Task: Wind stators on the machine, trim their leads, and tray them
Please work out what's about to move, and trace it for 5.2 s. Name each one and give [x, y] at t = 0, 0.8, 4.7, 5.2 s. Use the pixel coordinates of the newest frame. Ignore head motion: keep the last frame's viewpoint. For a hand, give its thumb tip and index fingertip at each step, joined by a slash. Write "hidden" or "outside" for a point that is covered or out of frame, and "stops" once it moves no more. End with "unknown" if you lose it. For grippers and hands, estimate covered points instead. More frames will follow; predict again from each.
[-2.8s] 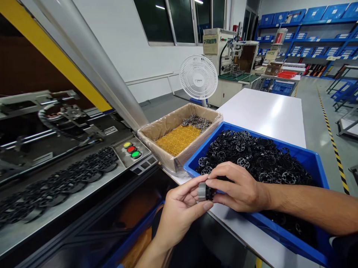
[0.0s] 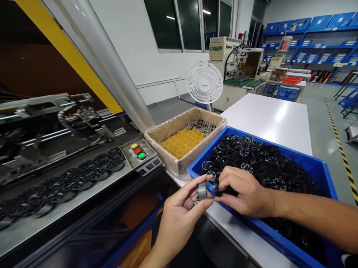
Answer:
steel stator core: [202, 191] [204, 198] hidden hidden
black plastic end cap: [217, 188] [212, 198] hidden hidden
steel stator core: hidden hidden [199, 122] [180, 138]
left hand: [214, 199]/[209, 177] [220, 212]/[211, 184] [205, 121]/[198, 125] [185, 143]/[185, 135]
right hand: [216, 194]/[221, 194] [215, 206]/[210, 191] [229, 192]/[234, 192] [228, 193]/[227, 190]

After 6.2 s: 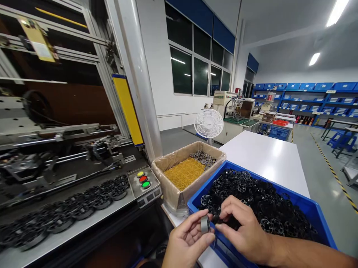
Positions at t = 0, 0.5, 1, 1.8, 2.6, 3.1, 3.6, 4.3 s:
steel stator core: [204, 225] [205, 230] [206, 235] [206, 234] [203, 239] hidden hidden [207, 233]
black plastic end cap: [216, 219] [212, 232] [213, 232] [212, 234] [211, 241] hidden hidden hidden
right hand: [219, 225]/[221, 226] [216, 244]/[212, 230] [217, 239]/[210, 224] [215, 246]/[211, 226] [207, 253]/[206, 232] unknown

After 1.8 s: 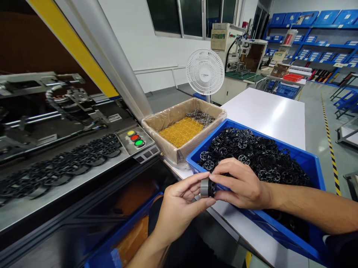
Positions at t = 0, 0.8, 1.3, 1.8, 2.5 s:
left hand: [218, 204]/[212, 175] [205, 196]/[203, 177] unknown
right hand: [214, 197]/[210, 181] [206, 202]/[205, 185] unknown

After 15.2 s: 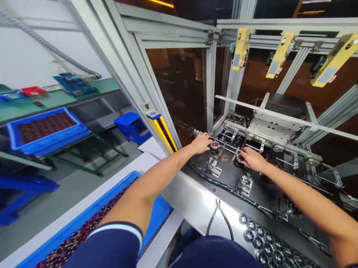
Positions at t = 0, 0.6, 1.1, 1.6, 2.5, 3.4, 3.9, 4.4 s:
red wire-wound stator: [215, 145] [215, 146] [214, 146] [216, 141] [224, 207] [189, 194] [193, 194] [193, 194]
red wire-wound stator: [241, 159] [241, 159] [241, 160] [247, 151] [256, 207] [202, 201] stops
left hand: [211, 149]/[212, 143] [213, 150]/[215, 145] [214, 148]/[215, 144] [219, 142]/[218, 143] [221, 211]/[220, 213] [196, 192]/[194, 187] [204, 186]/[203, 174] [270, 179]/[276, 176]
right hand: [241, 161]/[240, 157] [241, 163]/[239, 161] [238, 161]/[239, 158] [245, 150]/[244, 153] [255, 219]/[272, 223] [197, 205]/[199, 199] [266, 207]/[264, 200] unknown

